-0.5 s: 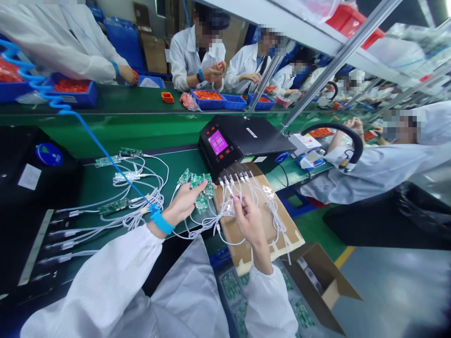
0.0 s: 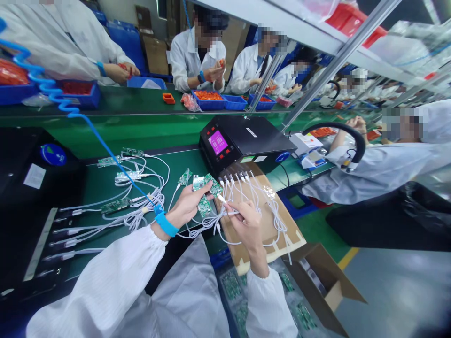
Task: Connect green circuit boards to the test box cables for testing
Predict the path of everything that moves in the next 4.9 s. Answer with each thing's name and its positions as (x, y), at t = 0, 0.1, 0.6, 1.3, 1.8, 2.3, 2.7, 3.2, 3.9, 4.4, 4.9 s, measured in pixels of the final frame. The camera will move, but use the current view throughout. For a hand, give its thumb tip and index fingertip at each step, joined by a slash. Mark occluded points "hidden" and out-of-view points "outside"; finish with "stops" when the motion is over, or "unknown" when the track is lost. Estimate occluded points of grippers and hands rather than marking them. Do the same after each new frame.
green circuit board: (213, 185) (213, 185) (213, 186) (212, 186) (215, 180) (200, 188) stops
green circuit board: hidden hidden hidden (200, 182) (204, 179) (220, 184) (219, 188) (217, 190) stops
white test cable: (225, 216) (225, 216) (226, 217) (223, 216) (207, 220) hidden hidden hidden hidden hidden hidden
left hand: (216, 180)/(209, 186) (216, 180)/(209, 186) (216, 181)/(209, 187) (216, 180)/(210, 184) (215, 175)/(212, 183) (226, 184)/(224, 186) (229, 187)/(227, 190) (228, 189)/(229, 186) (228, 189)/(230, 186) (227, 192)/(232, 187) (226, 192)/(229, 185)
right hand: (226, 207)/(223, 206) (227, 207)/(224, 206) (227, 208)/(224, 207) (222, 208)/(219, 208) (240, 200)/(230, 195) (234, 186)/(230, 182) (235, 186)/(233, 183) (233, 186)/(231, 184) stops

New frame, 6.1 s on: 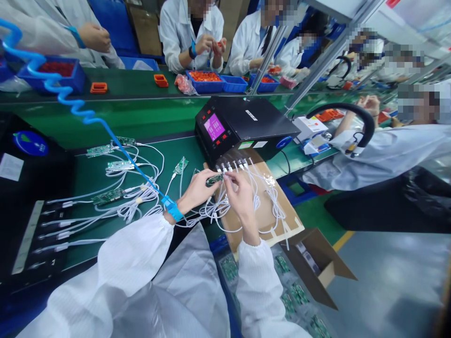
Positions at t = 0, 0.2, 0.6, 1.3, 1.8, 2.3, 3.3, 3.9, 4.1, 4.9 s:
green circuit board: hidden hidden hidden (228, 198) (231, 201) (232, 201) (228, 204) (226, 202) (227, 195) (238, 190)
green circuit board: hidden hidden hidden (222, 174) (223, 175) (223, 174) (220, 177) (221, 174) (224, 174) (232, 177)
white test cable: (229, 228) (229, 228) (218, 226) (240, 228) (245, 232) (246, 232) (240, 230) (233, 226) (239, 221) (241, 220)
left hand: (220, 181)/(224, 175) (216, 181)/(217, 175) (216, 178)/(218, 173) (239, 171)/(235, 176) (239, 173)/(236, 177) (239, 169)/(235, 178) (236, 175)/(231, 176) (241, 171)/(230, 174) (230, 162)/(231, 170) (249, 172)/(240, 178)
right hand: (226, 177)/(224, 174) (230, 200)/(230, 203) (220, 230)/(218, 234) (236, 226)/(233, 225) (237, 228)/(236, 227) (239, 228)/(236, 227) (234, 225)/(230, 226) (229, 224)/(225, 222) (242, 244)/(232, 232) (253, 221)/(256, 210)

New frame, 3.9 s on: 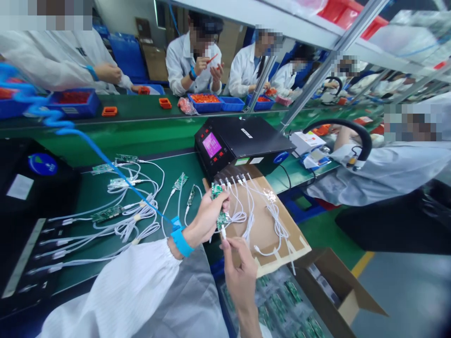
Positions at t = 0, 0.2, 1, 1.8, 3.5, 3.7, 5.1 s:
green circuit board: (222, 220) (222, 213) (235, 207) (234, 213) hidden hidden (241, 207)
green circuit board: (216, 191) (219, 190) (228, 194) (225, 201) hidden (224, 200) (225, 200)
white test cable: (228, 246) (232, 242) (233, 241) (227, 245) hidden hidden (236, 233)
left hand: (235, 188)/(226, 191) (224, 179)/(226, 187) (244, 189)/(236, 194) (241, 194)/(235, 201) unknown
right hand: (226, 243)/(222, 242) (241, 266)/(230, 252) (251, 240)/(254, 228) (244, 218)/(244, 211) unknown

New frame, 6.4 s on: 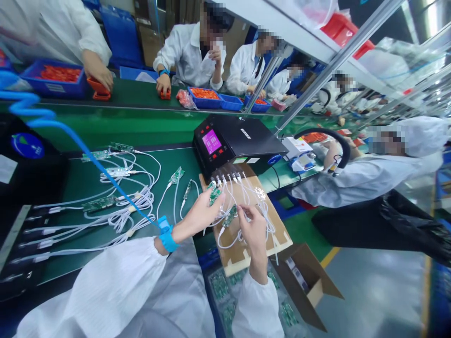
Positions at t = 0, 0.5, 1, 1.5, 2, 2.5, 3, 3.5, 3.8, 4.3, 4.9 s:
green circuit board: (215, 192) (229, 198) (258, 215) (260, 212) (259, 212) (258, 213) (259, 213) (257, 213) (263, 213) (270, 217) (278, 218)
white test cable: (269, 225) (269, 225) (279, 233) (286, 234) (286, 233) (286, 234) (283, 233) (282, 233) (290, 226) (294, 227) (291, 239)
left hand: (226, 194)/(227, 195) (240, 198)/(237, 201) (268, 212)/(257, 202) (272, 210)/(256, 202) (271, 210)/(254, 202) (268, 211)/(254, 202) (271, 215)/(258, 207) (265, 214)/(260, 206) (270, 211)/(265, 205) (278, 212)/(272, 210) (293, 225)/(281, 216)
right hand: (239, 206)/(237, 207) (251, 224)/(251, 223) (268, 244)/(267, 239) (267, 239)/(266, 237) (268, 239)/(268, 237) (265, 238)/(268, 237) (264, 239)/(265, 236) (261, 238)/(262, 236) (278, 248)/(288, 249) (303, 253)/(299, 252) (282, 221)/(283, 220)

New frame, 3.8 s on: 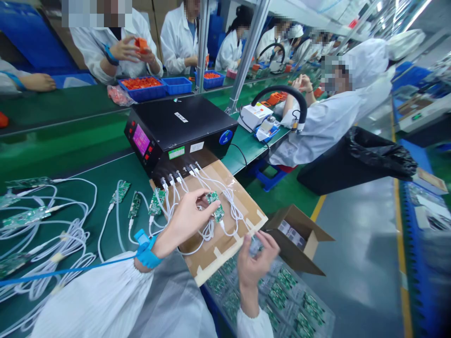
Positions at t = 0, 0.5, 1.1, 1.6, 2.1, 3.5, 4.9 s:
green circuit board: (215, 207) (222, 209) (231, 208) (234, 209) (235, 210) (231, 217) (229, 216)
white test cable: (235, 218) (238, 219) (234, 237) (234, 236) (232, 236) (225, 244) (228, 243)
left hand: (220, 203)/(217, 197) (227, 203)/(225, 199) (243, 213)/(234, 203) (244, 214)/(236, 203) (244, 216)/(239, 202) (235, 203)/(236, 201) (238, 198)/(234, 200)
right hand: (246, 236)/(254, 234) (272, 231)/(271, 229) (238, 209)/(237, 207) (241, 209)/(240, 206) (242, 209)/(241, 207) (241, 210)/(239, 205) (238, 238)/(239, 237)

